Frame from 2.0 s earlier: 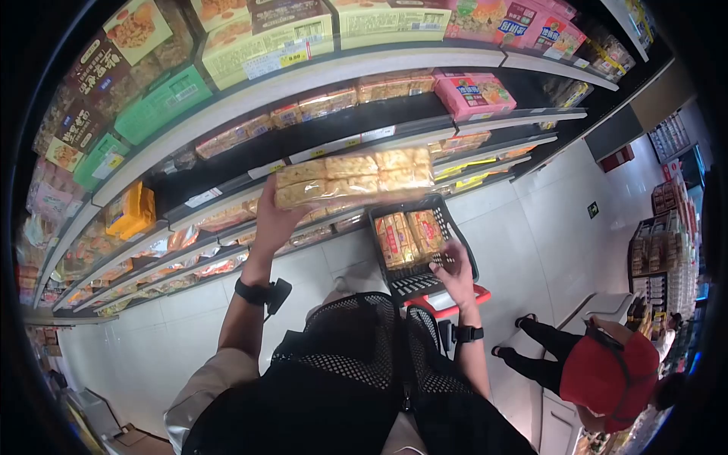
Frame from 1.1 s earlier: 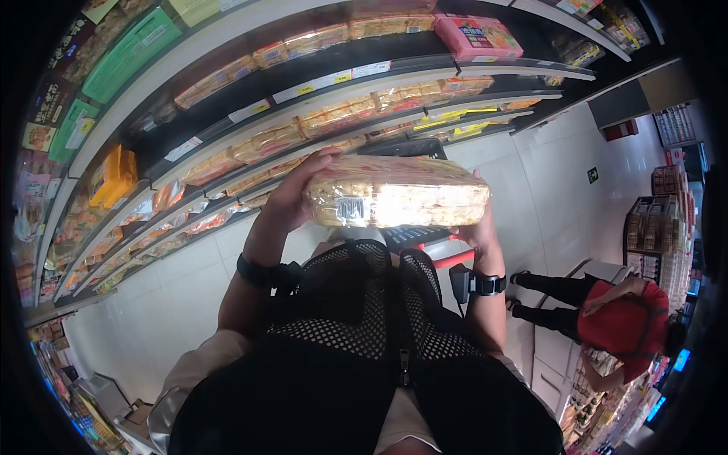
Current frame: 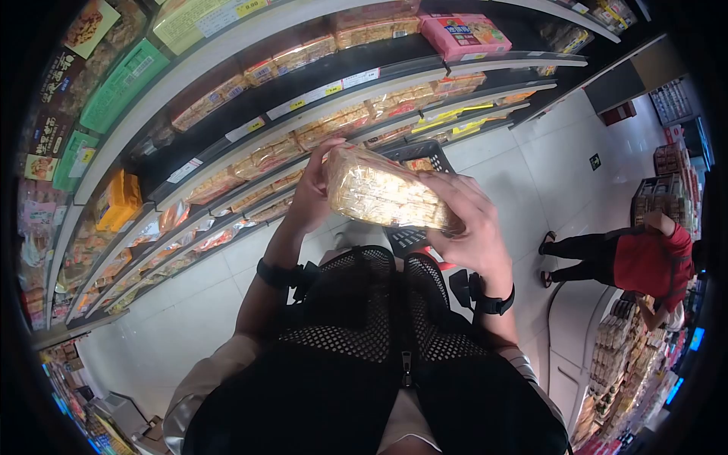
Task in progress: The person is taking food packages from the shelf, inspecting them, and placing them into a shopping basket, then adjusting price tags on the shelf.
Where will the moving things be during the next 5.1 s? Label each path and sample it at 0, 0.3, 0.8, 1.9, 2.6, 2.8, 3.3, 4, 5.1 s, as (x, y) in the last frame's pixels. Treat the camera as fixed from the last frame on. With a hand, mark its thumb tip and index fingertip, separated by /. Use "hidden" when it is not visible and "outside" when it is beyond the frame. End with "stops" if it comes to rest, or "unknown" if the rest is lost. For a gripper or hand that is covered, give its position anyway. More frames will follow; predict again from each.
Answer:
black shopping basket with red handle: (419, 199) (419, 199) (419, 199) (426, 196) (429, 197) (432, 201) (468, 218) stops
clear pastry pack with red label: (389, 191) (424, 194) (438, 191) (423, 175) stops
clear pastry pack with red stripe and blue logo: hidden hidden hidden hidden hidden hidden (340, 144) (387, 207) (372, 193)
left hand: (358, 192)/(340, 133) (347, 192)/(332, 162) (326, 224)/(319, 204) (189, 102)/(183, 112) (190, 100)/(184, 90) (187, 97)/(182, 89) (315, 165)/(296, 115) (342, 198)/(371, 191) (376, 201)/(390, 176)
right hand: (437, 219)/(428, 173) (440, 203)/(454, 172) (458, 185)/(463, 177) (446, 236)/(450, 241) (447, 236)/(450, 241) (446, 237)/(449, 240) (409, 228)/(420, 176) (416, 266)/(430, 194) (449, 241)/(463, 180)

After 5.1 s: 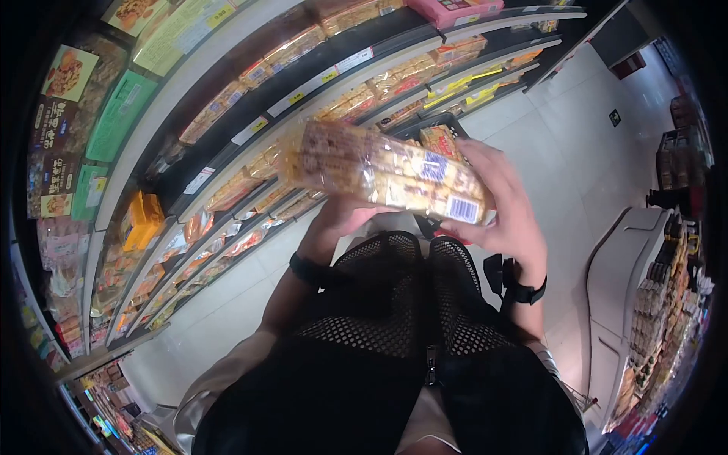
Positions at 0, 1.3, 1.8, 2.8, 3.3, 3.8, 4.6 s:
black shopping basket with red handle: (438, 171) (438, 171) (442, 168) (465, 173) (452, 167) stops
clear pastry pack with red stripe and blue logo: (387, 173) (408, 159) stops
clear raisin pastry pack with red label: hidden (361, 8) (361, 8) outside (398, 194) (394, 190) (430, 201)
left hand: (379, 178)/(393, 150) (327, 213)/(330, 207) (248, 105)/(241, 99) (343, 8)/(325, 4) (344, 172)/(353, 163) (334, 190)/(333, 161) (381, 182)/(385, 175)
right hand: (461, 209)/(464, 141) (454, 193)/(459, 187) (466, 210)/(471, 213) (473, 210)/(477, 213) (463, 216)/(447, 166) (470, 201)/(478, 145) (478, 199)/(481, 177)

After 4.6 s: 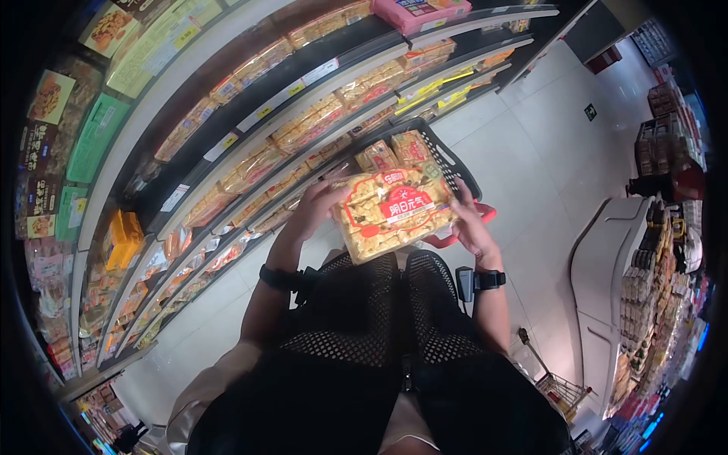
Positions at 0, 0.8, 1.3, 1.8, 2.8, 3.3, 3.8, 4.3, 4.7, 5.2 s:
black shopping basket with red handle: (421, 176) (421, 176) (405, 174) (402, 175) (406, 177) (397, 177) (397, 177) (397, 177) (397, 177) (385, 178)
clear raisin pastry pack with red label: (396, 209) (414, 152) stops
clear pastry pack with red label: hidden (242, 168) (242, 168) (252, 170) (297, 198) (354, 195) (366, 225) (435, 208) (412, 203) (412, 203)
left hand: (343, 194)/(348, 187) (303, 213)/(309, 212) (277, 194)/(276, 191) (253, 190)/(232, 168) (280, 205)/(276, 198) (317, 182)/(322, 174) (339, 199)/(344, 196) (309, 228)/(307, 221) (299, 236)/(295, 228) (236, 222)/(215, 209)
right hand: (442, 205)/(446, 182) (425, 191)/(431, 183) (437, 210)/(444, 214) (442, 212)/(447, 216) (434, 212)/(438, 213) (395, 175)/(394, 167) (400, 210)/(396, 207) (434, 207)/(457, 208) (426, 212)/(436, 214) (429, 221)/(434, 220)

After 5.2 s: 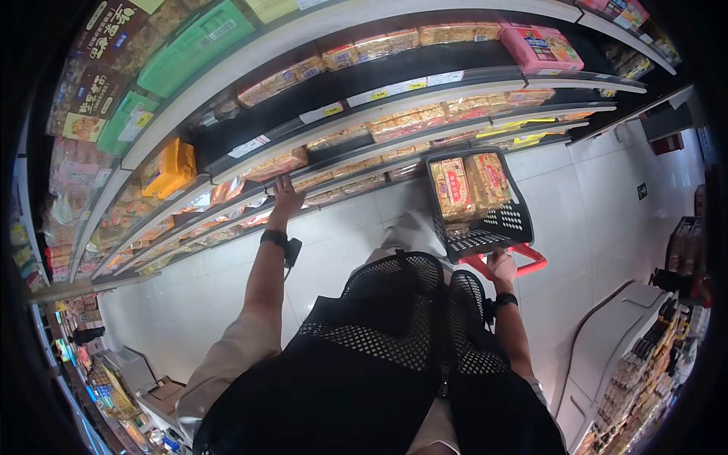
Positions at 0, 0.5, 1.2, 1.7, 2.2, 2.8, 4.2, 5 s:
black shopping basket with red handle: (478, 202) (471, 197) (496, 206) (496, 206) (496, 206) (496, 206) (483, 202) (501, 202)
clear pastry pack with red stripe and blue logo: (275, 165) (287, 163) (371, 163) (484, 197) (495, 195) (484, 216) (481, 223) (481, 223)
clear pastry pack with red stripe and blue logo: hidden hidden hidden (418, 121) (418, 121) (418, 121) (414, 120) (441, 170)
left hand: (304, 190)/(285, 169) (291, 166)/(282, 153) (353, 159)/(347, 133) (466, 168)/(470, 160) (498, 202)/(499, 185) (449, 209)/(438, 185) (389, 140)/(379, 110) (398, 174)/(398, 171)
right hand: (491, 253)/(495, 253) (480, 260)/(483, 260) (446, 216)/(450, 206) (517, 204)/(531, 179) (552, 216)/(573, 178) (514, 217)/(516, 202) (504, 251)/(510, 256) (500, 236)/(500, 229)

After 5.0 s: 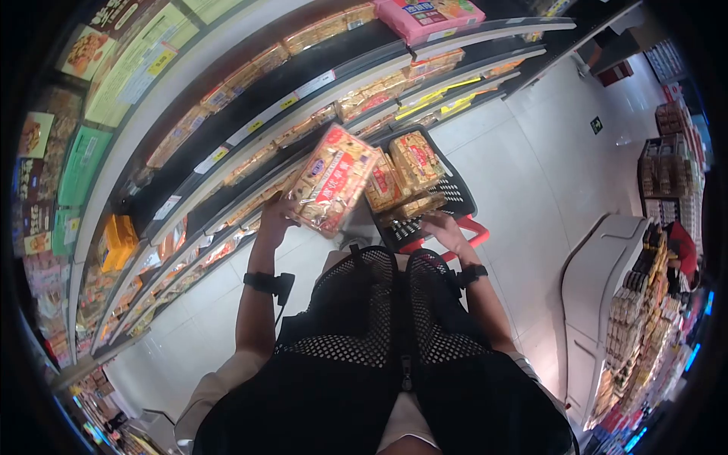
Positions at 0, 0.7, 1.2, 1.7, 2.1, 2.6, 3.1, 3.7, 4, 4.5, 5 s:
black shopping basket with red handle: (419, 190) (419, 190) (419, 190) (419, 190) (419, 190) (419, 190) (419, 190) (419, 190) (403, 183) (405, 180) (430, 184)
clear pastry pack with red stripe and blue logo: (332, 180) (399, 207) (431, 212) (401, 222) (396, 221) (396, 234) (426, 209) stops
left hand: (291, 198)/(295, 192) (329, 206)/(341, 194) (371, 239)/(354, 185) (370, 233)/(383, 189) (369, 233)/(389, 194) (377, 245)/(378, 217) (341, 259)/(331, 244) (319, 262)/(308, 251) (296, 227)/(287, 215) (327, 145)/(316, 121) (355, 112)/(342, 92)
right hand: (424, 224)/(425, 215) (533, 185)/(478, 152) (464, 223)/(490, 170) (462, 263)/(469, 223) (454, 263)/(458, 216) (427, 256)/(416, 217) (447, 209)/(446, 199) (465, 208)/(468, 196) (457, 231)/(461, 221) (447, 230)/(453, 235) (454, 233)/(457, 239)

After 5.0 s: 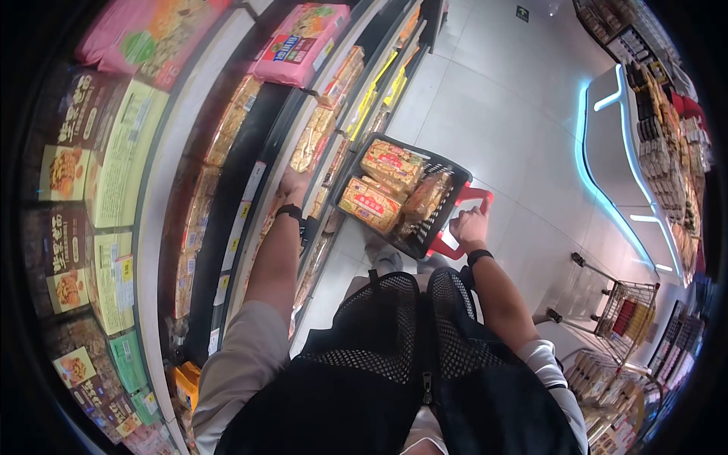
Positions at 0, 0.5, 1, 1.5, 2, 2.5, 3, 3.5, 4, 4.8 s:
black shopping basket with red handle: (404, 196) (419, 195) (421, 206) (417, 200) (424, 202) (426, 194) (429, 179) (427, 176) (419, 185) (396, 208)
clear raisin pastry pack with red label: (312, 139) (340, 167) (436, 170) (420, 117) (443, 137) (406, 183) (427, 185) (422, 188) (422, 194) (422, 194)
left hand: (307, 170)/(285, 161) (332, 178)/(315, 176) (348, 169)/(355, 153) (349, 155)/(374, 142) (364, 165)/(400, 149) (409, 201)/(389, 178) (425, 203)/(419, 179) (426, 205)/(413, 183) (400, 241)/(391, 231) (275, 255)/(250, 248)

